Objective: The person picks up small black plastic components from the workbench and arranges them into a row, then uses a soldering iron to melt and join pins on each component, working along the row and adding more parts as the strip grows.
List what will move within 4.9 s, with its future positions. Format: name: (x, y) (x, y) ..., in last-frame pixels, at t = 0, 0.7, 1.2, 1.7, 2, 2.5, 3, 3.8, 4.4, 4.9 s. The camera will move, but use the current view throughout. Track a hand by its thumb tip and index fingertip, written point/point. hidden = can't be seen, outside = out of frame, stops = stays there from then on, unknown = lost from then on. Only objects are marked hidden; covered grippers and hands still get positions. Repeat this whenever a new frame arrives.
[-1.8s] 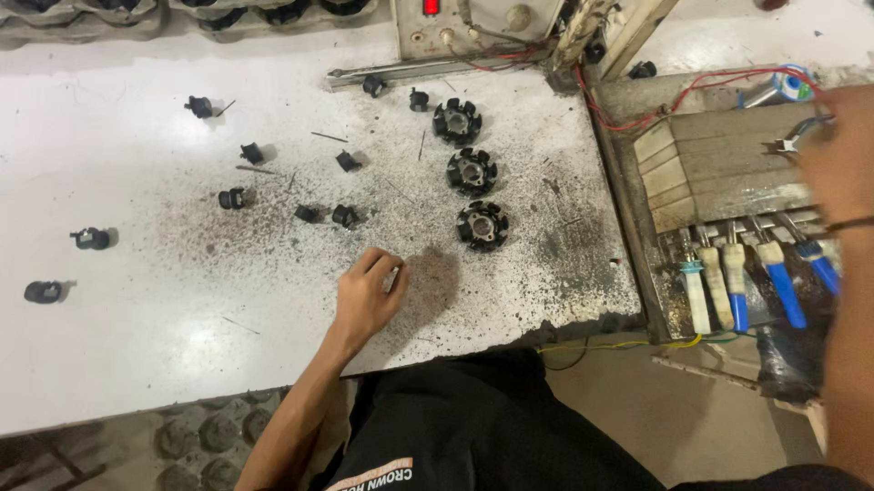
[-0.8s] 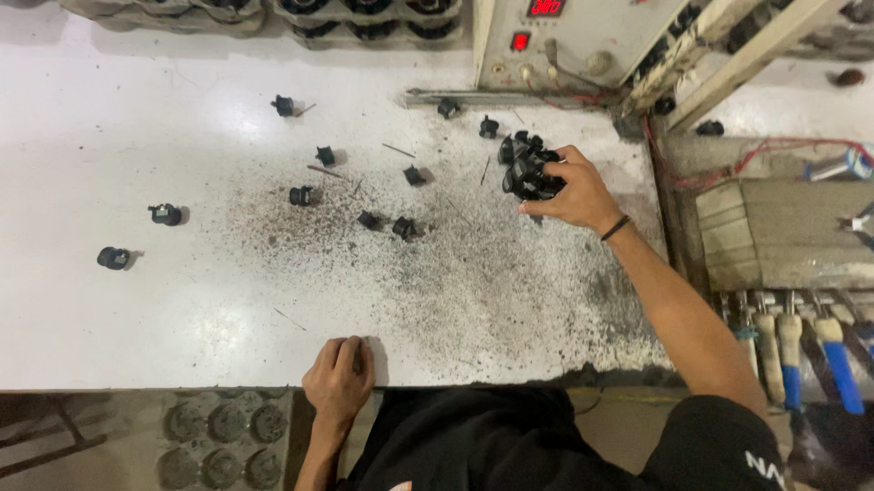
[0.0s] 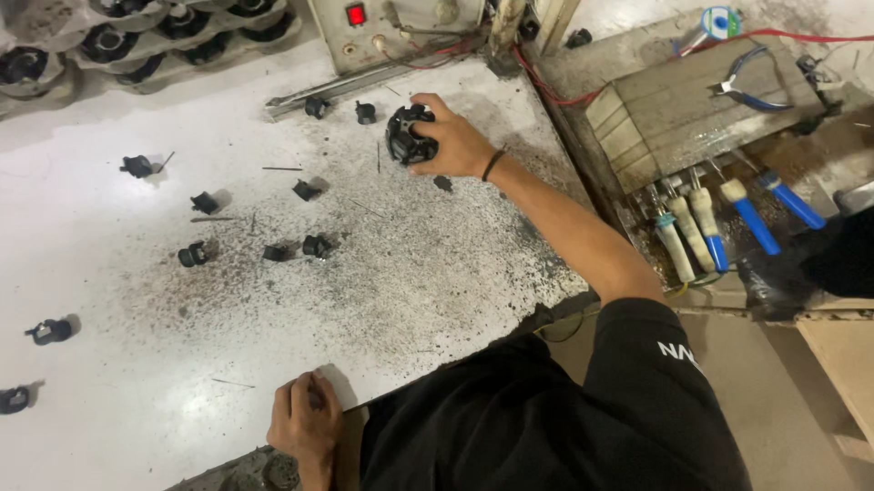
black round stator core: (411, 134) (304, 79) (233, 78) stops
black round stator core: (366, 116) (301, 93) hidden hidden hidden hidden hidden hidden hidden hidden
black round stator core: (367, 124) (303, 103) hidden hidden hidden hidden hidden hidden hidden hidden
small black plastic bobbin: (305, 190) (305, 190) (305, 190) (305, 190) (305, 190) (305, 190) (305, 190) (305, 190) (325, 158) hidden
length of thin solder wire: hidden hidden hidden hidden hidden hidden hidden (254, 373) (261, 349) (231, 371)
left hand: (314, 372)/(312, 376) (317, 369)/(310, 370) (315, 369)/(308, 372) (312, 370)/(310, 375) (311, 367)/(310, 372) (316, 366)/(310, 368) (314, 369)/(300, 349) (223, 441)/(211, 445) (247, 413)/(246, 400) (117, 373)/(4, 427)
right hand: (412, 173)/(415, 136) (315, 130)/(307, 86) (247, 109)/(231, 63) (723, 87)/(725, 79) (744, 107)/(743, 109) unknown

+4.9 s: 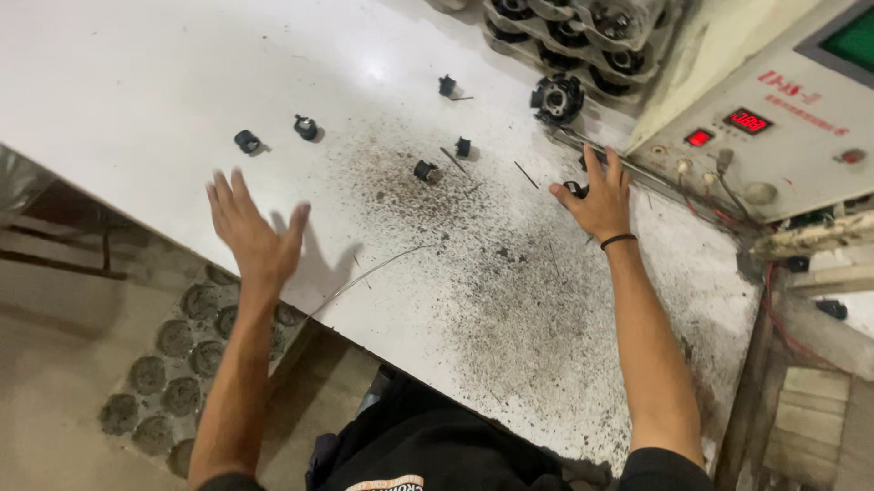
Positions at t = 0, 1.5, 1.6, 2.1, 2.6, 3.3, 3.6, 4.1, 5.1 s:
left hand: (309, 202)/(230, 168) (655, 251)/(649, 241) (659, 261)/(664, 247) (607, 266)/(640, 250) (580, 265)/(590, 247) (570, 278)/(597, 263) (567, 278)/(595, 270) (572, 280)/(598, 268) (562, 287)/(591, 269)
right hand: (549, 187)/(585, 148) (586, 313)/(643, 250) (609, 321)/(655, 270) (617, 301)/(635, 280) (594, 313)/(595, 297) (628, 303)/(629, 289) (608, 324)/(606, 306) (583, 285)/(585, 299) (564, 309)/(567, 321)

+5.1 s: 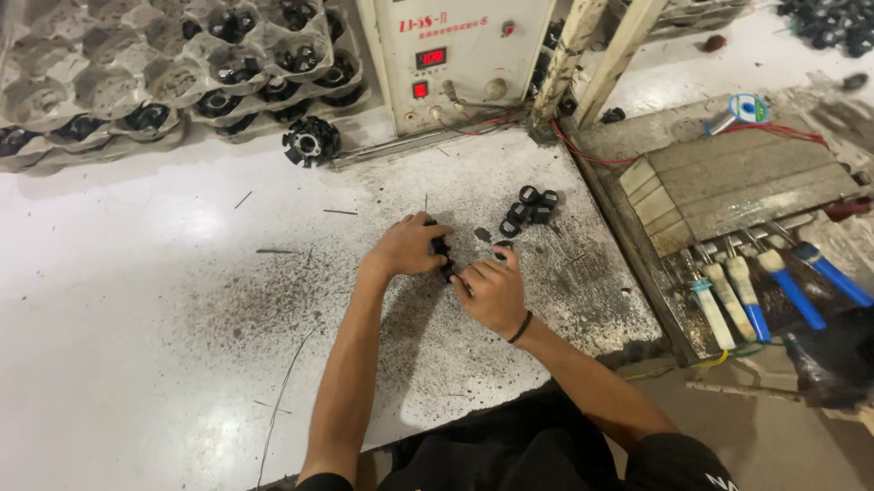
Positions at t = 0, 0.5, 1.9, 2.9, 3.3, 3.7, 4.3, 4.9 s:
left hand: (443, 262)/(451, 230) (452, 283)/(455, 221) (461, 299)/(464, 214) (454, 295)/(453, 286) (463, 306)/(458, 300) (459, 310)/(457, 301) (456, 314)/(456, 304) (465, 331)/(465, 321)
right hand: (453, 279)/(463, 285) (495, 263)/(489, 248) (508, 240)/(502, 216) (468, 315)/(469, 305) (529, 229)/(524, 206) (499, 248)/(508, 229) (471, 336)/(470, 320) (521, 266)/(525, 242)

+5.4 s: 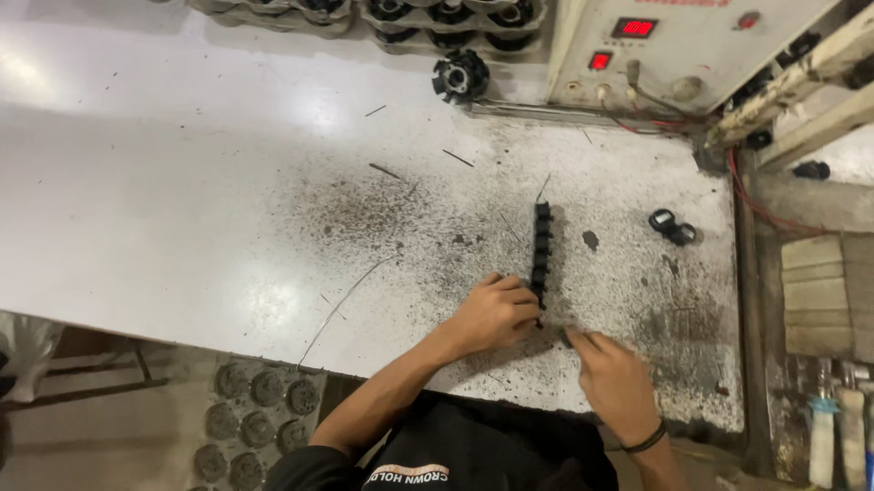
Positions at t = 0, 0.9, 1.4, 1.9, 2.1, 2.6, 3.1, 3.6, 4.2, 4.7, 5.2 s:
left hand: (526, 325)/(533, 313) (529, 334)/(533, 321) (527, 286)/(529, 273) (536, 175)/(543, 167) (547, 188)/(553, 175) (549, 192)/(557, 177) (543, 190)/(548, 172) (538, 181)/(544, 160) (592, 280)/(568, 305) (624, 394)/(615, 369) (610, 449)/(641, 426)
right hand: (584, 356)/(569, 326) (656, 220)/(664, 203) (593, 236)/(618, 221) (549, 190)/(555, 180) (576, 197)/(574, 191) (642, 242)/(677, 225) (622, 249)/(618, 226) (558, 186)/(549, 168) (639, 291)/(593, 317) (663, 377)/(629, 373) (614, 368)/(612, 335)

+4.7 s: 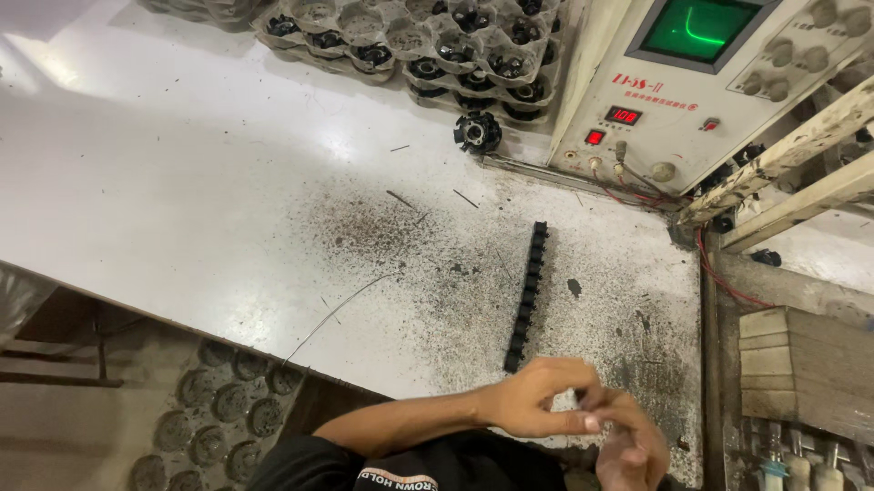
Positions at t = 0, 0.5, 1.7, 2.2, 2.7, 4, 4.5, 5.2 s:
length of thin solder wire: (337, 308) (337, 308) hidden hidden hidden (421, 392) (420, 414) hidden
white soldering iron with teal collar: (773, 477) (773, 477) (773, 477) (773, 477) (773, 477) (773, 477) outside (591, 409)
left hand: (592, 428)/(587, 410) (575, 487)/(606, 468) (379, 264)/(366, 242) (354, 280)/(362, 275) (427, 315)/(433, 311) (483, 382)/(489, 378) (481, 411)/(488, 411) (572, 427)/(580, 428)
right hand: (630, 427)/(600, 423) (586, 406)/(586, 377) (639, 455)/(679, 451) outside outside outside outside (557, 484)/(579, 485)

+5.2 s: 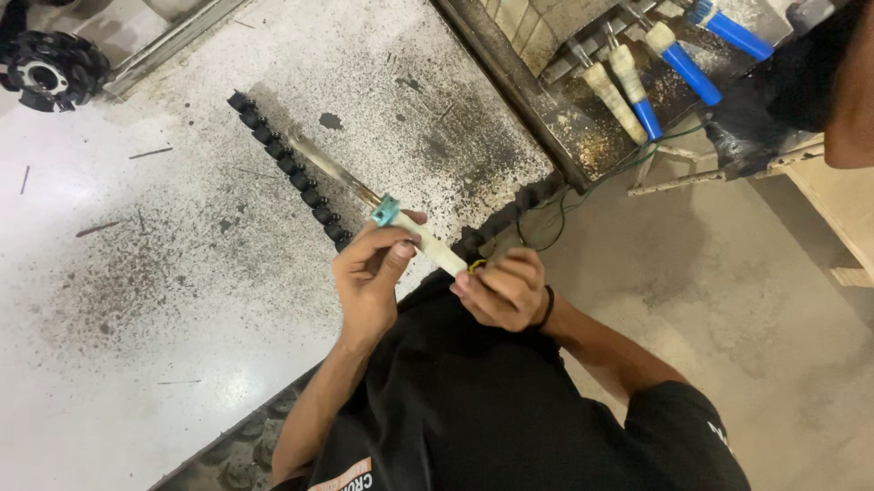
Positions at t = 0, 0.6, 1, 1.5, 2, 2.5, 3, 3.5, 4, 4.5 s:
length of thin solder wire: hidden hidden (310, 355) (320, 360) (329, 360) hidden hidden hidden hidden hidden
white soldering iron with teal collar: (400, 221) (471, 235) (478, 261) (477, 262) (453, 267) (462, 290) (446, 305) (484, 245) (468, 245) (434, 251)
left hand: (413, 243)/(420, 237) (337, 277)/(340, 266) (364, 276)/(361, 256) (380, 273)/(374, 261) (386, 273)/(383, 255) (355, 280)/(344, 266) (367, 277)/(357, 262) (349, 261)/(344, 237) (368, 260)/(364, 244) (376, 255)/(369, 241)
right hand: (453, 284)/(458, 274) (477, 249)/(465, 217) (478, 264)/(477, 238) (476, 264)/(481, 240) (453, 268)/(454, 243) (464, 295)/(459, 270) (458, 307)/(436, 300) (487, 246)/(489, 216) (465, 244)/(472, 222) (434, 251)/(442, 230)

